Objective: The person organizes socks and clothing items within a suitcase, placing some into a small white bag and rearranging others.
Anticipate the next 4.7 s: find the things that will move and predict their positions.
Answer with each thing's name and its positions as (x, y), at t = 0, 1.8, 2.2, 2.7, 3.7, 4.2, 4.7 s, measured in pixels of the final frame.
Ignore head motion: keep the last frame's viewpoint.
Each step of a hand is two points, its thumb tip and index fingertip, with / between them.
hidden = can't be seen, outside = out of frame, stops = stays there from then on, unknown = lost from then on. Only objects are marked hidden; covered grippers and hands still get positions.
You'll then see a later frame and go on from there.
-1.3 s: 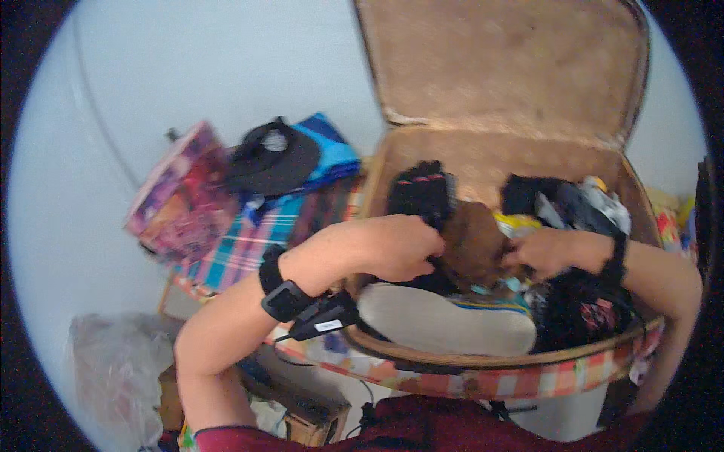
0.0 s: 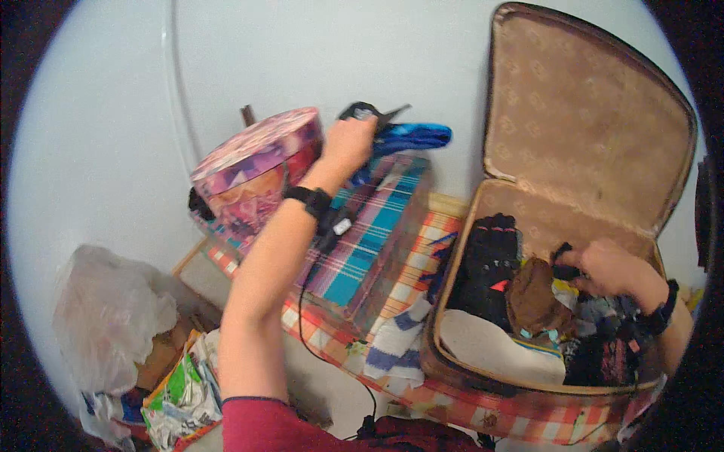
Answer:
black cap with badge: (366, 116) (549, 273) (550, 274) (594, 250) (610, 266) (613, 283) (603, 270)
folded blue cloth: (407, 138) (623, 288) (594, 325) stops
left hand: (365, 132)/(372, 122) (540, 252)/(547, 226) (536, 262)/(535, 249) (567, 253)/(560, 249) (552, 208)/(568, 215) (571, 227)/(599, 245) (571, 256)/(575, 238)
right hand: (581, 288)/(572, 267) (566, 300)/(571, 277) (561, 292)/(566, 292) (615, 256)/(607, 240) (655, 267)/(653, 253) (645, 272)/(642, 265) (644, 269)/(644, 264)

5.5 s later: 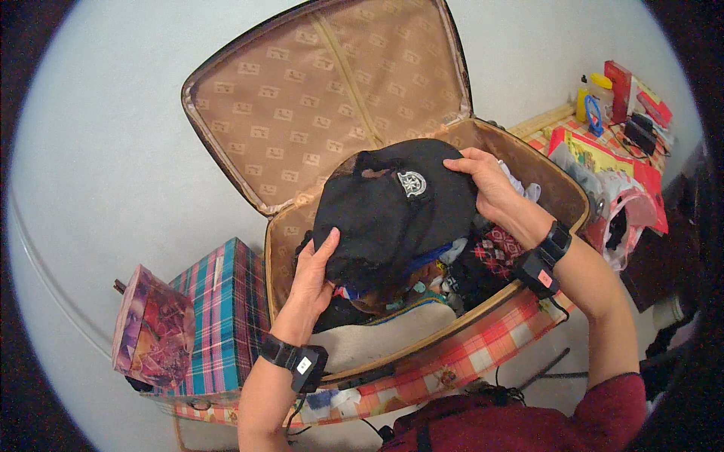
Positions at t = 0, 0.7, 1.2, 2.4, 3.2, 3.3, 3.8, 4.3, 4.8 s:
black cap with badge: (393, 210) (373, 214) (389, 206) (401, 227) stops
bundle of black and grey socks: (139, 384) (139, 384) (139, 384) (139, 384) (139, 384) (139, 384) (139, 384) (140, 364) (138, 355)
left hand: (328, 227)/(342, 225) (294, 229)/(300, 224) (369, 247)/(363, 218) (324, 233)/(328, 216) (200, 385)/(196, 371) (193, 387)/(190, 376) (152, 395)/(147, 396) (138, 363)/(124, 354) (143, 358)/(133, 351)
right hand: (449, 161)/(451, 159) (438, 172)/(437, 168) (430, 174)/(427, 172) (454, 159)/(443, 144) (394, 361)/(375, 351) (395, 361)/(364, 352) (363, 380)/(348, 370) (254, 430)/(270, 406) (221, 425)/(211, 416)

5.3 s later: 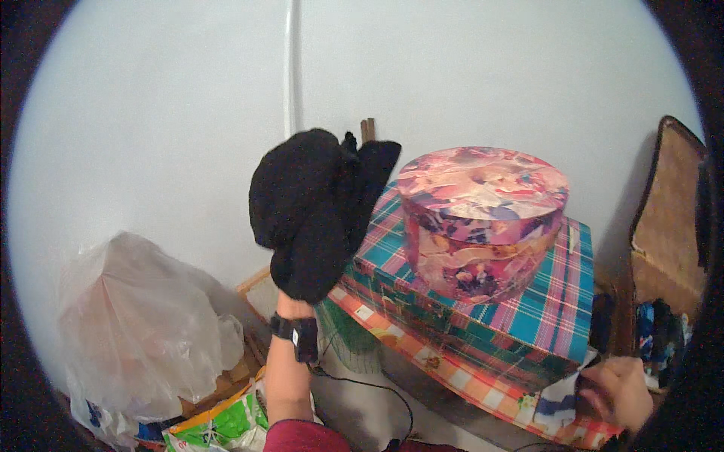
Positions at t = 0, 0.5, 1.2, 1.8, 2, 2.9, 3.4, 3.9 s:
bundle of black and grey socks: (317, 209) (525, 354) (659, 370) (634, 303) (625, 305) (616, 301) stops
left hand: (302, 239)/(313, 213) (511, 373)/(518, 335) (660, 370)/(670, 309) (638, 320)/(644, 291) (624, 332)/(626, 306) unknown
right hand: (585, 399)/(590, 378) (559, 437)/(595, 372) unknown

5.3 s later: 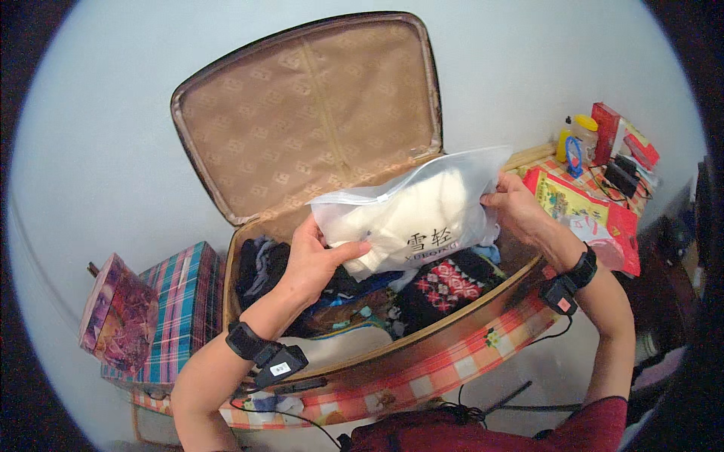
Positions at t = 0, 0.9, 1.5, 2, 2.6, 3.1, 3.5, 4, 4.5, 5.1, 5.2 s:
translucent zip bag of socks: (409, 217) (390, 261) (377, 308) (368, 315) (369, 310) (376, 311) (353, 321) (347, 324) (363, 309) (359, 312) (360, 314)
grey sock: hidden hidden hidden hidden hidden hidden hidden hidden (392, 287) (393, 302) (390, 310)
dark navy socks with logo: hidden hidden hidden hidden hidden (368, 309) (368, 309) (363, 304) (385, 271) (374, 283) (375, 290)
left hand: (371, 246)/(356, 208) (328, 256)/(323, 246) (333, 322)/(331, 318) (322, 316)/(322, 319) (294, 323)/(290, 324) (339, 355)/(350, 338) (353, 389)/(361, 373) (349, 386)/(358, 368) (369, 375)/(358, 348) (367, 384)/(360, 343) (367, 386)/(361, 345)
right hand: (482, 196)/(470, 182) (474, 187)/(468, 191) (443, 300)/(427, 282) (402, 310)/(400, 300) (477, 275)/(477, 267) (471, 305)/(465, 295) (423, 343)/(406, 323) (407, 306)/(390, 284) (405, 269)/(401, 266) (398, 266)/(393, 273) (400, 282)/(398, 279)

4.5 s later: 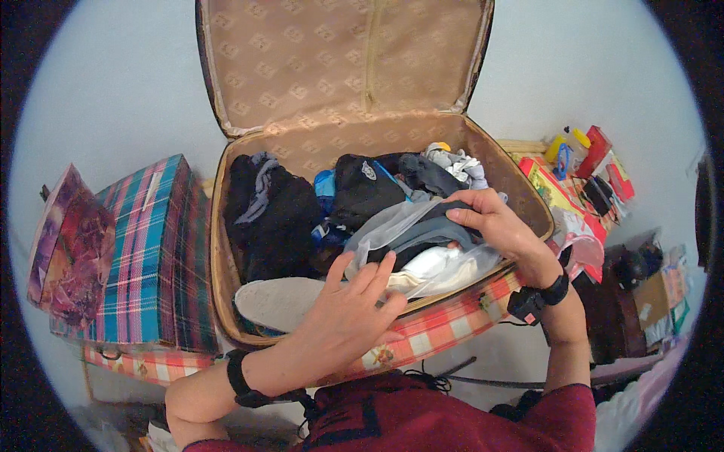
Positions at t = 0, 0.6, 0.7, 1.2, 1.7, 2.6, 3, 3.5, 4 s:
translucent zip bag of socks: (421, 253) (420, 257) (422, 260) (416, 261) (413, 259) (417, 262) (421, 263) (429, 266) (431, 268)
grey sock: (428, 234) (431, 250) (429, 259) (423, 254) (418, 251) (409, 246) (417, 240) (393, 245) (389, 244)
dark navy socks with logo: (434, 215) (425, 225) (429, 234) (428, 228) (420, 259) (422, 223) (413, 220) (467, 192) (461, 192)
left hand: (399, 331)/(389, 300) (400, 343)/(394, 295) (399, 345)/(394, 297) (397, 334)/(377, 304) (396, 330)/(376, 306) (397, 339)/(395, 300) (400, 338)/(400, 295) (397, 336)/(394, 283) (395, 333)/(393, 256)
right hand: (448, 216)/(438, 214) (445, 212)/(432, 220) (447, 229)/(439, 226) (463, 225)/(466, 229) (484, 287)/(483, 267) (436, 237)/(424, 222) (445, 220)/(434, 204) (470, 197)/(464, 198) (468, 193)/(461, 201)

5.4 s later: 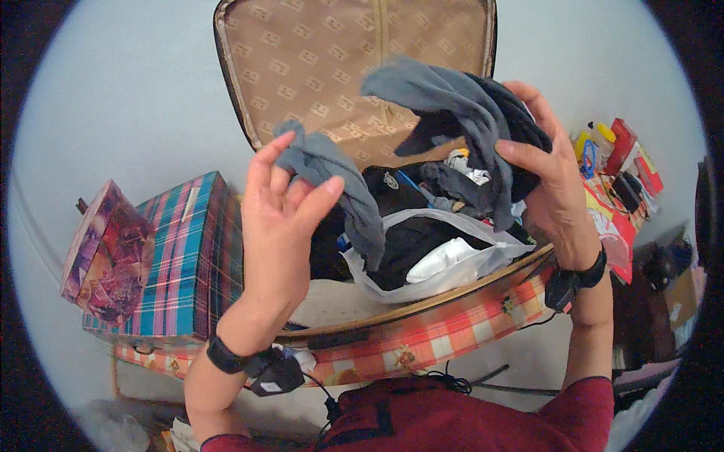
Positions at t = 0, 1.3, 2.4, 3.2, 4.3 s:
grey sock: (334, 183) (297, 170) (314, 204) stops
grey sock: (452, 102) (377, 198) (308, 159) (323, 202) (323, 202)
dark navy socks with logo: (507, 127) (388, 163) (391, 175) (389, 186) (409, 172)
left hand: (339, 195)/(300, 147) (352, 193)/(348, 162) (278, 182)/(284, 152) (396, 193)/(403, 187) (395, 194)/(395, 197)
right hand: (510, 150)/(503, 94) (412, 144)/(391, 153) (428, 188)/(397, 156) (406, 153)/(381, 171) (425, 132)/(405, 166)

